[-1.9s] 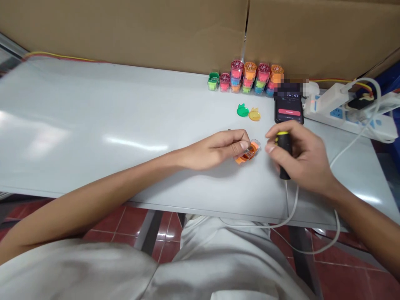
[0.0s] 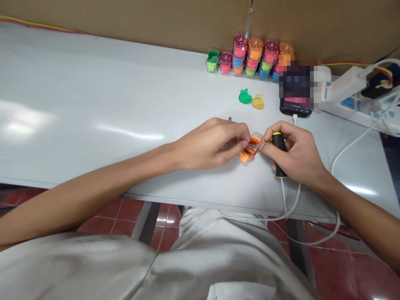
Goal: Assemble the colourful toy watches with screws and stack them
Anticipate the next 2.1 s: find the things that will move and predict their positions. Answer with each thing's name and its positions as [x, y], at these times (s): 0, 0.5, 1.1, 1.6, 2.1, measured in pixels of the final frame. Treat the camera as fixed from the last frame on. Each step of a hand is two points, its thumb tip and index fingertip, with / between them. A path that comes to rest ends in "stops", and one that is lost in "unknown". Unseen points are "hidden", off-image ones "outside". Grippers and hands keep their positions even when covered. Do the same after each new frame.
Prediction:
orange toy watch: [251, 148] [257, 152] [256, 156] [257, 157] [260, 160]
small metal blade: [251, 149] [257, 152] [257, 154] [257, 156] [259, 158]
left hand: [245, 144]/[248, 148] [245, 149]/[255, 151] [245, 153]/[251, 158] [247, 154]/[257, 157] [247, 157]/[253, 161]
right hand: [259, 145]/[266, 143] [266, 150]/[271, 148] [264, 154]/[269, 149] stops

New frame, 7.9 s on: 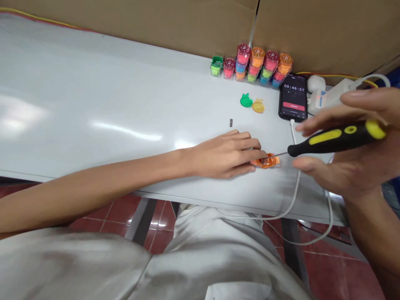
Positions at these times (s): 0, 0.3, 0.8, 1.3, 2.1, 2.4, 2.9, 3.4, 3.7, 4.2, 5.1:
black and yellow screwdriver: [331, 139] [330, 144] [325, 114] [276, 143] [274, 115] [280, 139] [277, 140] [272, 143] [272, 143] [275, 139] [270, 145]
orange toy watch: [267, 161] [267, 161] [247, 146] [245, 147] [245, 147] [245, 147] [242, 146] [244, 146] [243, 147] [245, 148] [200, 93]
yellow-orange watch face lid: [258, 107] [258, 107] [258, 107] [258, 107] [249, 112] [240, 129] [240, 143] [243, 146] [242, 146] [246, 146] [201, 90]
small metal blade: [263, 160] [263, 161] [245, 146] [244, 145] [244, 145] hidden hidden hidden hidden hidden hidden
left hand: [255, 169]/[266, 159] [255, 170]/[267, 160] [238, 148]/[250, 142] [229, 121]/[231, 125] [234, 123]/[240, 114] [257, 144]/[254, 117] [237, 151]/[252, 148] [240, 153]/[253, 151] [242, 153]/[252, 150] [238, 162]/[245, 154] [213, 104]/[192, 90]
right hand: [289, 164]/[330, 97] [283, 156]/[308, 119] [306, 110]/[321, 86] [265, 149]/[262, 123] [257, 116]/[254, 117] [256, 136]/[254, 135] [260, 147]/[255, 137] [256, 153]/[252, 146] [256, 152]/[251, 145] [260, 148]/[254, 137] [255, 154]/[251, 142]

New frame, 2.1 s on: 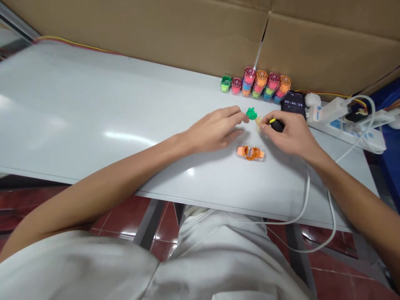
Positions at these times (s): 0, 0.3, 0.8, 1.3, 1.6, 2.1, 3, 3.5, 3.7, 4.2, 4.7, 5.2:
black and yellow screwdriver: [277, 126] [285, 146] [281, 148] [277, 151] [277, 150] [279, 147] [275, 152] [274, 152] [273, 152] [272, 151] [272, 151] [272, 134]
orange toy watch: [251, 153] [251, 153] [251, 152] [252, 153] [251, 153] [253, 154] [214, 107] [234, 116] [230, 112] [238, 79] stops
green toy watch: [226, 84] [226, 84] [226, 84] [226, 84] [226, 84] [226, 84] [226, 84] [226, 84] [226, 84] [226, 84] [225, 84] [237, 128]
yellow-orange watch face lid: [259, 124] [259, 138] [252, 150] [253, 152] [252, 152] [256, 152] [215, 105] [234, 113] [231, 109] [239, 75] stops
left hand: [242, 132]/[247, 125] [265, 150]/[262, 128] [246, 157]/[259, 154] [249, 158]/[260, 157] [250, 159]/[259, 156] [246, 167]/[252, 160] [223, 115]/[205, 103] [231, 128]/[233, 119] [230, 123]/[229, 116] [236, 92]/[235, 77] [228, 96]/[225, 83] [227, 137]/[233, 131]
right hand: [262, 127]/[260, 128] [264, 144]/[262, 143] [266, 154]/[261, 145] [262, 159]/[258, 152] [263, 158]/[258, 152] [266, 154]/[260, 145] [261, 160]/[257, 149] [262, 158]/[256, 151] [262, 158]/[256, 150] [262, 157]/[255, 151] [262, 156]/[256, 150] [268, 140]/[266, 124]

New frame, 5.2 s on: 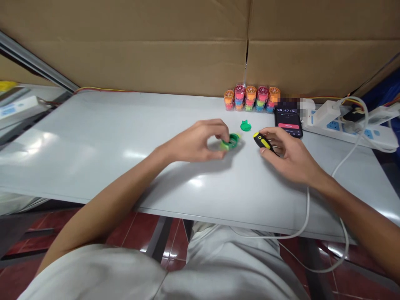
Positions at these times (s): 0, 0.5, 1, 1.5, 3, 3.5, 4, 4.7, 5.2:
black and yellow screwdriver: [265, 144] [277, 144] [280, 135] [299, 121] hidden [274, 151] [311, 133] [299, 135] [296, 146]
green toy watch: [230, 142] [247, 157] [247, 157] [247, 157] [247, 157] [247, 157] [247, 157] [246, 161] [247, 162]
small metal blade: [232, 144] [233, 144] [236, 145] [241, 147] [238, 146] [240, 146] [240, 148] [244, 154] [247, 156]
left hand: [223, 152]/[228, 146] [230, 143]/[234, 144] [233, 144]/[234, 147] [244, 147]/[240, 151] [240, 147]/[241, 149] [241, 147]/[243, 148] [238, 152]/[240, 151] [243, 159]/[246, 157] [245, 158]/[248, 157]
right hand: [262, 151]/[258, 136] [276, 135]/[281, 117] [281, 131]/[291, 113] [302, 130]/[326, 102] unknown

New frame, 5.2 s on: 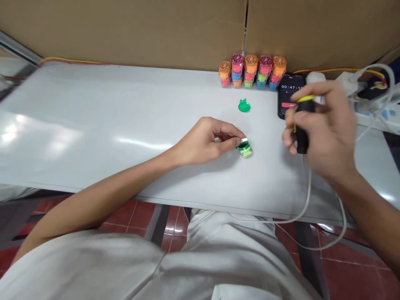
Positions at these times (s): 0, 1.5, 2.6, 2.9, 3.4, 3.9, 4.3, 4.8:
black and yellow screwdriver: [304, 127] [268, 143] [269, 145] stops
green toy watch: [244, 148] [250, 160] [252, 161] [253, 162] [255, 163] stops
small metal blade: [244, 140] [247, 157] [250, 161] [251, 161] hidden hidden hidden [253, 160]
left hand: [242, 143]/[245, 142] [237, 159]/[250, 153] [241, 163]/[248, 156] [242, 163]/[249, 156] [243, 164]/[248, 166] [243, 165]/[249, 168] [245, 167]/[250, 170] [245, 168]/[254, 171]
right hand: [286, 122]/[291, 105] [255, 155]/[256, 144] [257, 159]/[255, 146] [257, 159]/[255, 146] [259, 157]/[255, 146] [259, 158]/[257, 148] [258, 159]/[256, 151] [259, 159]/[256, 151]

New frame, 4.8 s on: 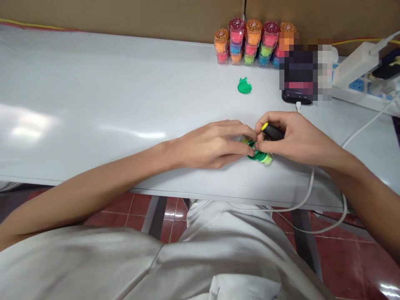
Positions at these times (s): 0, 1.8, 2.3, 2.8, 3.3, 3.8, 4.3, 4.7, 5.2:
black and yellow screwdriver: [274, 133] hidden hidden [338, 124] [316, 120] [311, 105] [288, 126] [287, 121] [276, 124]
green toy watch: [258, 152] [257, 154] [255, 155] [256, 153] [250, 126] [243, 120] [243, 120] [245, 121] [247, 121]
green watch face lid: [244, 86] [244, 86] [244, 86] [244, 86] [244, 86] [263, 81] [256, 122] [246, 119] [246, 119]
small metal blade: [254, 148] [253, 152] [253, 153] [253, 152] [248, 135] [243, 120] hidden hidden hidden
left hand: [246, 156]/[254, 160] [245, 157]/[258, 152] [245, 157]/[257, 151] [247, 157]/[257, 150] [240, 132]/[243, 130] [263, 89]/[257, 90] [252, 134]/[269, 109] [249, 131]/[255, 113] [248, 130]/[252, 114]

